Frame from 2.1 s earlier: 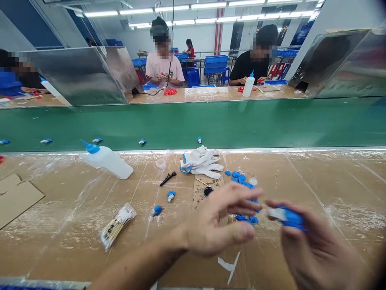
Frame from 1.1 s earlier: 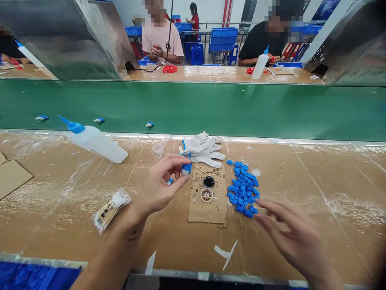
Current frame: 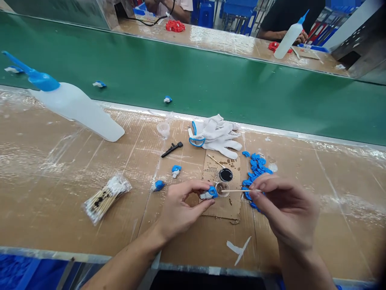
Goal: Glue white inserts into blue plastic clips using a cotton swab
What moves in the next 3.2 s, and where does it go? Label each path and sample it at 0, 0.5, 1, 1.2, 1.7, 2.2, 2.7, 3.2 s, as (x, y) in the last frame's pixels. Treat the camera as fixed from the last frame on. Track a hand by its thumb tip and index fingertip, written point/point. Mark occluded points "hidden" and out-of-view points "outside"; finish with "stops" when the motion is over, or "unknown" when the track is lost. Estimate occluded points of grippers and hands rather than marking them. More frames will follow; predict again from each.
cotton swab: (234, 191) (226, 195) (239, 191) (226, 192) (230, 198) stops
blue clip with white insert: (209, 193) (209, 195) (207, 194) (208, 193) (210, 190) (238, 185) (244, 192) (236, 189)
small blue plastic cover: hidden hidden hidden hidden hidden (280, 175) (246, 195) (250, 193)
left hand: (213, 199)/(213, 190) (215, 201)/(213, 193) (212, 200)/(211, 192) (211, 199)/(210, 191) (207, 194)/(206, 185) (231, 190)/(230, 177) (237, 203)/(242, 186) (234, 200)/(236, 186)
right hand: (252, 190)/(261, 194) (237, 197)/(243, 202) (249, 194)/(252, 200) (241, 200)/(237, 199) (254, 166)/(249, 165) (277, 174)/(281, 169) (248, 195)/(246, 190) (248, 195)/(257, 198)

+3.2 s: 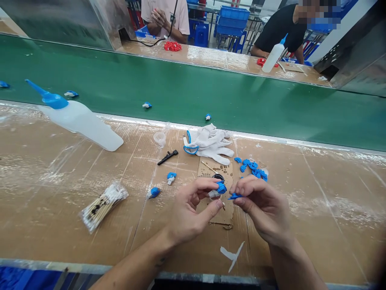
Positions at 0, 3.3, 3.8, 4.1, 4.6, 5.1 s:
blue clip with white insert: (208, 118) (208, 118) (208, 118) (206, 180) (155, 166) (177, 174)
blue clip with white insert: (147, 106) (185, 120) (177, 144) (172, 157) (166, 175) (166, 175)
left hand: (223, 203)/(223, 189) (185, 120)/(193, 117) (191, 173)/(203, 176) (209, 182)/(208, 178) (165, 167)/(176, 159) (186, 180)/(183, 170)
right hand: (234, 198)/(241, 200) (299, 205)/(304, 203) (266, 184)/(261, 183) (260, 186)/(254, 186) (230, 209)/(226, 207) (219, 197)/(218, 201)

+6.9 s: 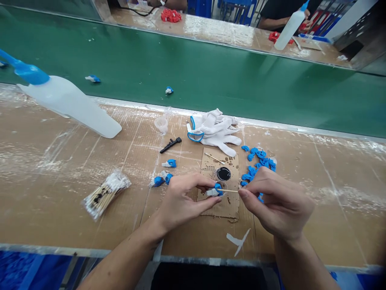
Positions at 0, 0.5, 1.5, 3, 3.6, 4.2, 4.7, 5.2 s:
cotton swab: (230, 191) (226, 191) hidden (242, 198) (226, 191) (231, 187) (233, 189) (225, 192)
blue clip with white insert: (215, 191) (209, 185) (217, 184) hidden hidden hidden hidden hidden
blue clip with white insert: (169, 91) (169, 91) (169, 91) (203, 134) (200, 181) (207, 188) (206, 189) (201, 184)
left hand: (221, 197)/(217, 188) (213, 192)/(210, 182) (219, 195)/(223, 182) (222, 140)/(226, 121) (202, 186)/(204, 177) (209, 194)/(202, 171) (209, 195)/(195, 168) (202, 189)/(203, 178)
right hand: (238, 186)/(242, 195) (231, 195)/(230, 194) (228, 193)/(225, 196) unknown

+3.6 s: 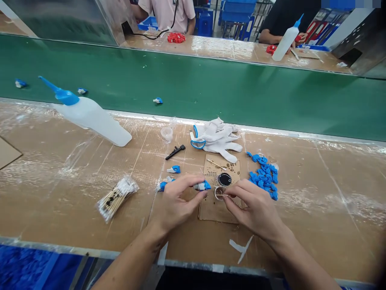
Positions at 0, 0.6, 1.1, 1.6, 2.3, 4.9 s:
blue clip with white insert: (203, 186) (209, 192) (208, 193) (203, 189) (205, 186) hidden
blue clip with white insert: (157, 101) (157, 101) (157, 101) (157, 101) (157, 101) (199, 162)
left hand: (205, 190)/(206, 182) (211, 199)/(204, 176) (211, 199)/(198, 173) (204, 194)/(205, 183) (209, 191)/(209, 182) (210, 166)/(219, 157)
right hand: (227, 194)/(225, 200) (245, 190)/(246, 197) (247, 193)/(247, 199) (268, 171)/(263, 166) (254, 156)/(252, 155) (300, 214)/(285, 213)

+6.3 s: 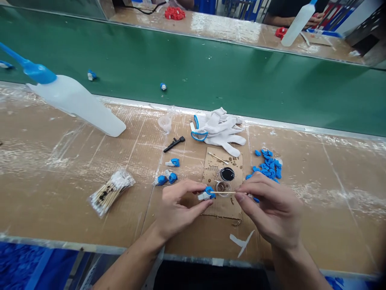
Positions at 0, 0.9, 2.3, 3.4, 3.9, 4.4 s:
blue clip with white insert: (207, 194) (198, 190) (247, 232) outside hidden hidden
blue clip with white insert: (163, 86) (163, 86) (163, 86) (163, 86) (190, 97) (211, 105)
small blue plastic cover: hidden hidden (270, 246) outside hidden hidden
left hand: (211, 198)/(208, 189) (199, 195)/(199, 185) (254, 237)/(253, 220) unknown
right hand: (237, 192)/(234, 197) (285, 167)/(275, 161) (276, 249)/(279, 268) outside/(313, 247) unknown

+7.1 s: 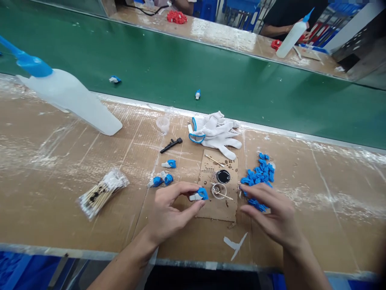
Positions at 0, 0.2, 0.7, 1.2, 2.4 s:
blue clip with white insert: (200, 195) (200, 194) (197, 192) (238, 229) hidden
small blue plastic cover: hidden hidden (278, 154) (252, 228) outside
left hand: (200, 199)/(201, 192) (197, 197)/(199, 190) (196, 194)/(197, 185) (234, 230)/(243, 220) unknown
right hand: (245, 199)/(243, 189) (282, 167)/(276, 161) (274, 156)/(272, 157) (251, 234)/(258, 243) outside/(254, 246)

